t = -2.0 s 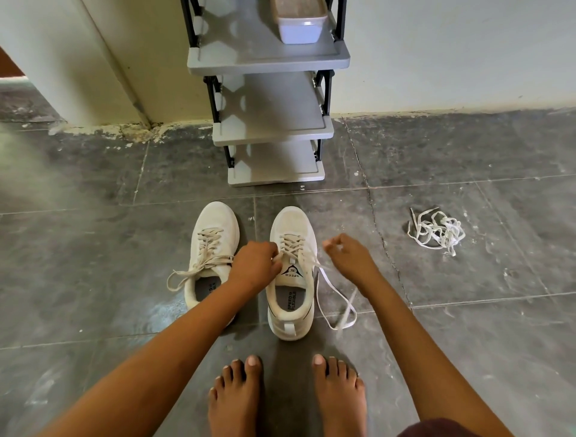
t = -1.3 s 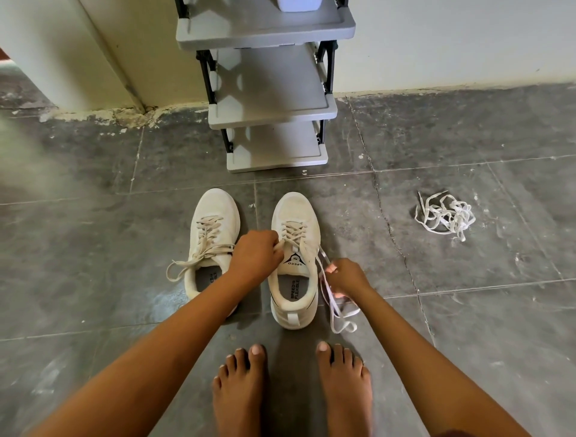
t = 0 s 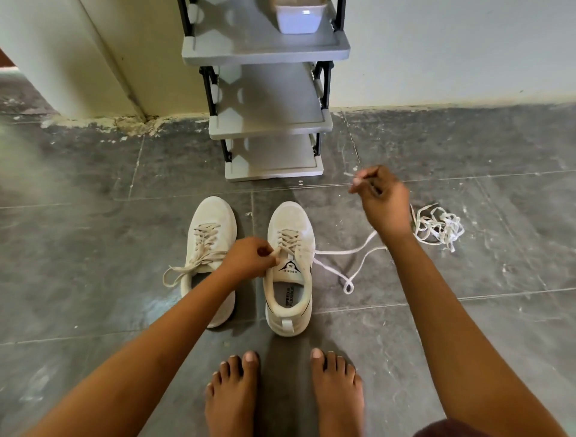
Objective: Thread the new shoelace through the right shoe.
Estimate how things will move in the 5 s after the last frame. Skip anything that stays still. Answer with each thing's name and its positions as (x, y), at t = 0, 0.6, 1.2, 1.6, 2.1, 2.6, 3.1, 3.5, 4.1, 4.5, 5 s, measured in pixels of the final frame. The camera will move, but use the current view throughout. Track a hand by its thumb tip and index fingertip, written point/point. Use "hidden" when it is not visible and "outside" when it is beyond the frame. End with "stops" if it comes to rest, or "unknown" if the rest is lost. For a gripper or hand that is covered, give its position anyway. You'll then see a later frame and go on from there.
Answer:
cream shoelace: (337, 253) (292, 252) (288, 250) (286, 250) (278, 243) (283, 244) (276, 233) (291, 246) (294, 246) stops
left hand: (277, 257)/(274, 258) (265, 261)/(272, 257) (268, 260)/(274, 250) (268, 251)/(277, 250) (239, 206)/(247, 207) (261, 261)/(253, 261) (236, 207)/(248, 206) (279, 241)/(286, 238) (297, 252)/(293, 254) (295, 250)/(297, 250) (293, 248)/(296, 242)
right hand: (357, 181)/(357, 180) (284, 252)/(286, 254) (283, 252)/(283, 254) (280, 251)/(281, 251) (285, 260)/(292, 239) (284, 262)/(295, 234) (283, 264)/(298, 237) (301, 259)/(299, 262) (303, 263)/(300, 260) (298, 264)/(300, 259) (306, 258)/(301, 256)

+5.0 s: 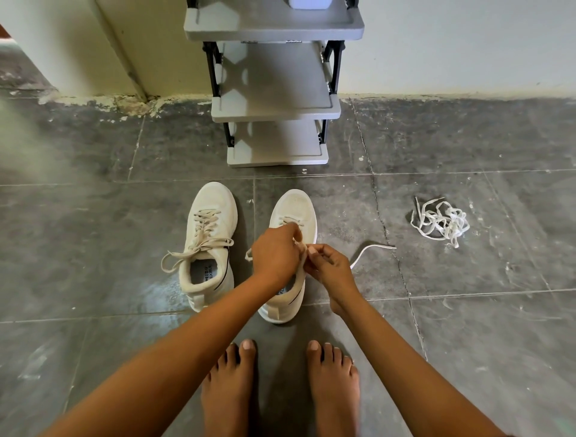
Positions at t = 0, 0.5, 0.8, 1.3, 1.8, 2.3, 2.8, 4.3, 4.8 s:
cream shoelace: (298, 239) (305, 246) (310, 245) (301, 246) (316, 241) (318, 254) (326, 261) (286, 234) (287, 233)
left hand: (294, 238)/(297, 232) (294, 251)/(298, 233) (270, 258)/(262, 234) (281, 250)/(271, 225) (274, 257)/(255, 242) (276, 246)/(267, 244) (283, 248)/(268, 245) (266, 245)/(271, 243) (268, 245)/(272, 242)
right hand: (307, 249)/(302, 247) (313, 251)/(309, 253) (339, 238)/(334, 240) (304, 252)/(313, 259) (364, 209)/(364, 216) (335, 264)/(338, 266) (367, 244)/(378, 251) (280, 241)/(282, 239) (273, 243)/(280, 248)

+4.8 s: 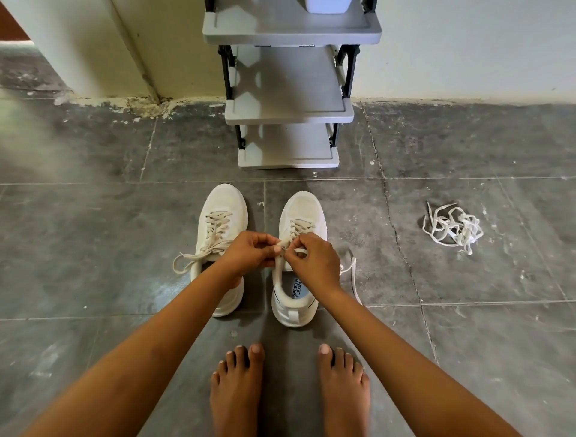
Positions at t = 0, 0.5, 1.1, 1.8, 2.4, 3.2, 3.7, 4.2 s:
cream shoelace: (299, 236) (298, 240) (298, 237) (297, 238) (297, 235) (284, 240) (293, 239) (302, 238)
left hand: (280, 248)/(284, 245) (280, 248)/(286, 245) (272, 250)/(287, 244) (278, 248)/(285, 244) (278, 247)/(287, 243) (215, 171)/(217, 163) unknown
right hand: (285, 246)/(292, 251) (288, 247)/(293, 249) (285, 246)/(289, 249) (292, 245)/(291, 249) (291, 245)/(292, 246) (292, 269)/(311, 232) (292, 267)/(314, 231) (308, 265)/(314, 261)

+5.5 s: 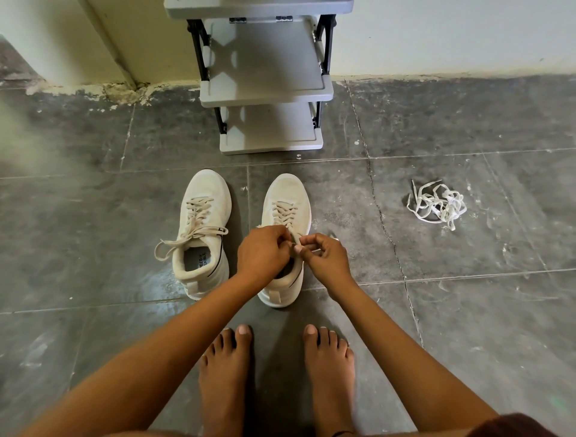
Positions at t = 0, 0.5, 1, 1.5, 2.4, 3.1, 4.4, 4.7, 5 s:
cream shoelace: (285, 223) (285, 222) (286, 223) (286, 220) (288, 224) (299, 235) (315, 246) (313, 246) (311, 237)
left hand: (286, 238)/(289, 239) (286, 235)/(287, 240) (287, 236)/(288, 244) (290, 235)/(293, 238) (291, 241)/(296, 244) (281, 268)/(262, 235) (270, 247)/(259, 238) (275, 242)/(266, 235) (274, 244)/(266, 235)
right hand: (295, 246)/(299, 241) (295, 246)/(298, 238) (294, 247)/(297, 238) (297, 249)/(298, 241) (297, 240)/(299, 238) (317, 236)/(314, 237) (341, 256)/(338, 269) (336, 262)/(348, 258) (340, 247)/(343, 244)

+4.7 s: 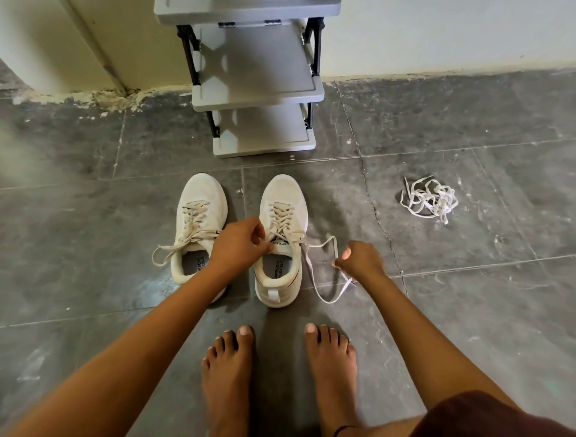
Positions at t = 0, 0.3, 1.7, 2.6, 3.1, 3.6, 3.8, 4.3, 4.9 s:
cream shoelace: (311, 245) (308, 236) (278, 229) (277, 231) (276, 226) (262, 230) (259, 232) (263, 230) (276, 229)
left hand: (273, 243)/(263, 236) (272, 245)/(263, 236) (262, 238)/(265, 234) (256, 239)/(265, 233) (258, 238)/(265, 233) (183, 159)/(192, 159) (203, 164)/(207, 169) (226, 212)/(222, 227) (227, 189)/(231, 193)
right hand: (333, 260)/(345, 255) (337, 244)/(339, 242) (273, 235)/(275, 235) (270, 241)/(273, 244) (266, 240)/(273, 234) (284, 254)/(296, 218) (278, 251)/(293, 219) (281, 246)/(292, 221) (304, 234)/(302, 234)

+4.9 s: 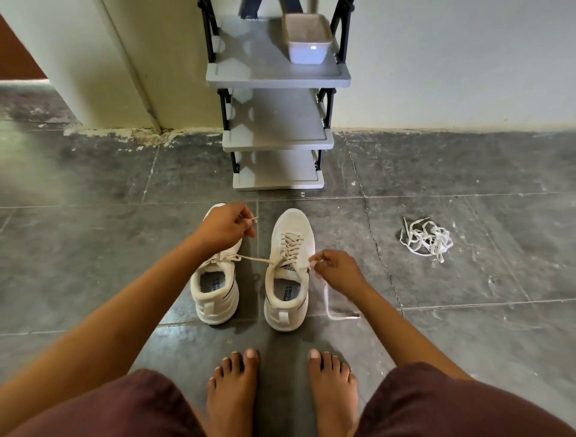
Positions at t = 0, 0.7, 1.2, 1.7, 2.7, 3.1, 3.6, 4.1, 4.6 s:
cream shoelace: (288, 256) (293, 240) (288, 240) stops
left hand: (250, 218)/(253, 222) (283, 140)/(288, 138) (284, 136)/(287, 135) (288, 135)/(293, 134) (275, 196)/(278, 188) (281, 217)/(289, 214) (264, 206)/(269, 211) (284, 216)/(288, 233) (290, 222)/(283, 216)
right hand: (312, 263)/(310, 263) (308, 154)/(307, 159) (297, 139)/(292, 141) (294, 139)/(291, 137) (289, 204)/(284, 200) (284, 215)/(293, 209) (282, 230)/(291, 232) (294, 222)/(303, 224) (289, 230)/(298, 233)

